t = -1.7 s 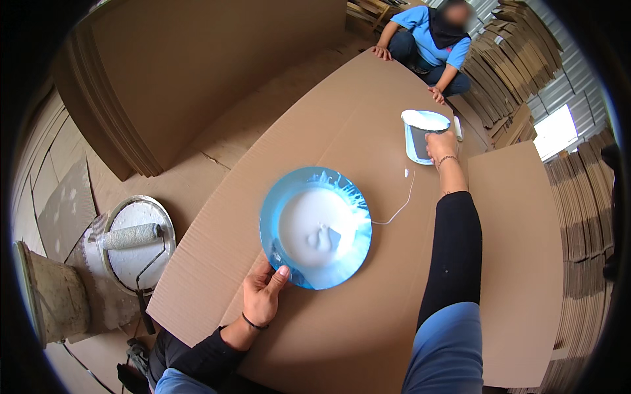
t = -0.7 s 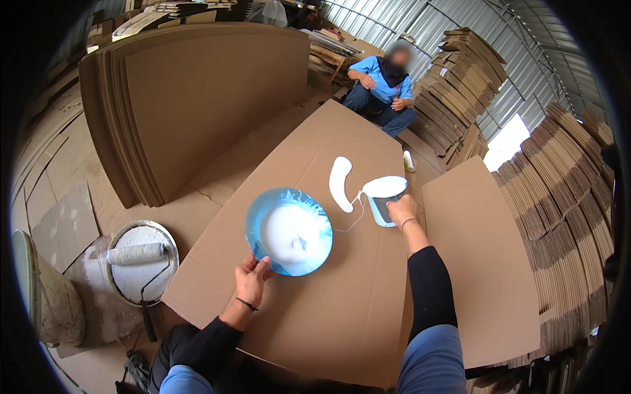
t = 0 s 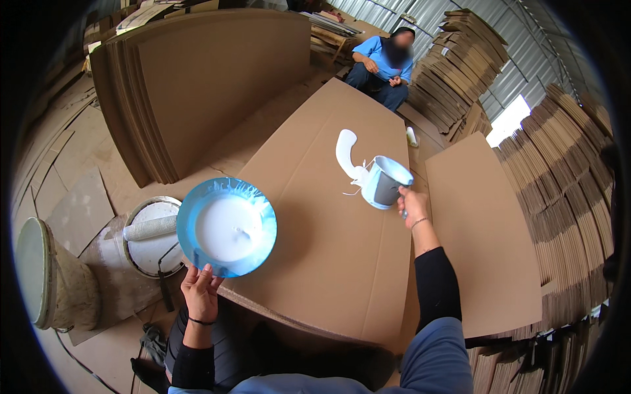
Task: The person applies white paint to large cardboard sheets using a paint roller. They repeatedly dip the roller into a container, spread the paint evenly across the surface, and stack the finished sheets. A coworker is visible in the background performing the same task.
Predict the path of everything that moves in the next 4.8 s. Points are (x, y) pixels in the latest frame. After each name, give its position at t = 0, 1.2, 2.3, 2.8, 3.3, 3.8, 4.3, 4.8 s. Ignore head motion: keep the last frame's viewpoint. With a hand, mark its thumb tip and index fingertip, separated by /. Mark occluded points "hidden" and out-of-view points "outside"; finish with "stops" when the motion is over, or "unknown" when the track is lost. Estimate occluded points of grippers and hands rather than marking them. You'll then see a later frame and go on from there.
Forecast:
blue plastic bowl: (227, 228) (180, 253) (121, 298) stops
gray plastic scoop with handle: (385, 183) (150, 263) (118, 303) (114, 290) stops
paint roller with black handle: (153, 230) (153, 230) (153, 230) (153, 225) (120, 188) (352, 207) (377, 245) (359, 143)
left hand: (208, 265)/(205, 254) (169, 283)/(165, 271) (138, 334)/(133, 333) (136, 330)/(128, 323) (138, 336)/(126, 329) (185, 284)/(167, 262) (270, 242)/(262, 216) (268, 250)/(264, 223)
right hand: (400, 186)/(400, 193) (200, 291)/(213, 293) (171, 301)/(181, 296) (155, 273)/(164, 278) (139, 264)/(144, 271) (349, 288)/(352, 291) (373, 317)/(380, 302) (359, 180)/(363, 173)

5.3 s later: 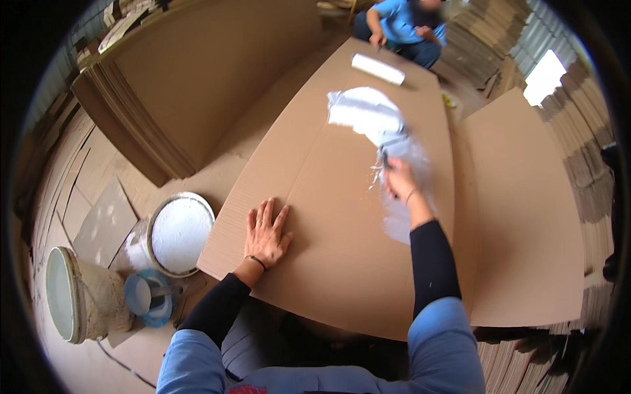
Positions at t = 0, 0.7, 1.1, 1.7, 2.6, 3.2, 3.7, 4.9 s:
paint roller with black handle: (366, 117) (381, 265) (397, 208) (419, 141) (424, 271) (435, 207) (439, 140) (439, 167)
right hand: (383, 173)/(387, 161) (379, 364)/(401, 336) (387, 276)/(394, 272) (414, 173)/(420, 166) (418, 353)/(430, 348) (429, 280)/(438, 275) (446, 180)/(452, 172) (451, 212)/(459, 204)

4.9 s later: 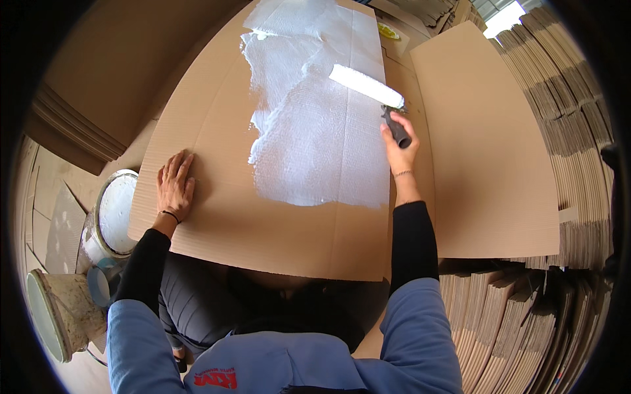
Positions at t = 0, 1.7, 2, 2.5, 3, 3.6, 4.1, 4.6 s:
paint roller with black handle: (367, 87) (234, 142) (229, 185) (228, 81) (204, 69) (209, 47) (131, 164) (200, 46)
left hand: (190, 180)/(189, 156) (183, 178)/(163, 150) (147, 197)/(119, 184) (164, 266)/(148, 261) (168, 260)/(152, 256) stops
right hand: (383, 130)/(391, 122) (272, 219)/(274, 201) (294, 285)/(297, 266) (269, 114)/(268, 104) (209, 98)/(213, 90) (216, 68)/(217, 58) (158, 239)/(151, 218) (212, 67)/(208, 58)

